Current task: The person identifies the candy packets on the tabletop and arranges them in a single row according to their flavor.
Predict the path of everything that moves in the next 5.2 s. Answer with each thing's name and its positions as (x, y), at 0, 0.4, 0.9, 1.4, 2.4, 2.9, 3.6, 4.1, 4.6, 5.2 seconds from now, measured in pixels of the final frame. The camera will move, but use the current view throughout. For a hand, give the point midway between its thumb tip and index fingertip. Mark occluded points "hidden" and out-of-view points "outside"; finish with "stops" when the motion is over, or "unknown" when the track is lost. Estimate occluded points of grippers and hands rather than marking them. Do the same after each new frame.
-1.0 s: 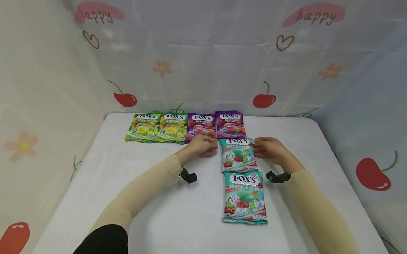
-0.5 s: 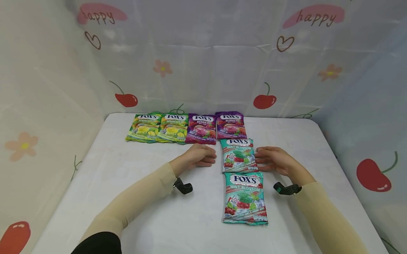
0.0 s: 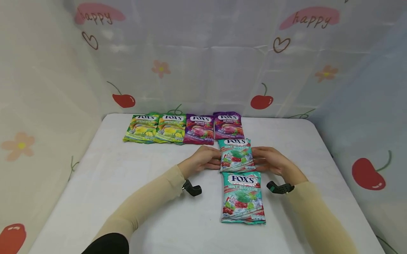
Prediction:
teal mint candy packet: (237, 155) (238, 155) (239, 157) (243, 144) (259, 126) (258, 127) stops
left hand: (224, 154) (228, 153) (230, 154) (233, 141) (248, 135) (247, 137) (246, 140) (244, 143) (232, 149) (220, 160)
right hand: (254, 149) (247, 150) (246, 153) (251, 142) (265, 125) (263, 125) (267, 130) (274, 131) (276, 143) (272, 165)

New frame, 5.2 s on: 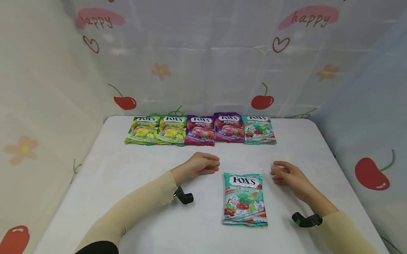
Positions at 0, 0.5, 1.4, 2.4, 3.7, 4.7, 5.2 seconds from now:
teal mint candy packet: (244, 200) (244, 200) (248, 198) (253, 179) (273, 150) (287, 131) (291, 129)
left hand: (221, 161) (220, 178) (236, 182) (242, 170) (263, 150) (274, 145) (280, 143)
right hand: (274, 165) (268, 178) (254, 184) (261, 169) (283, 148) (295, 127) (299, 125)

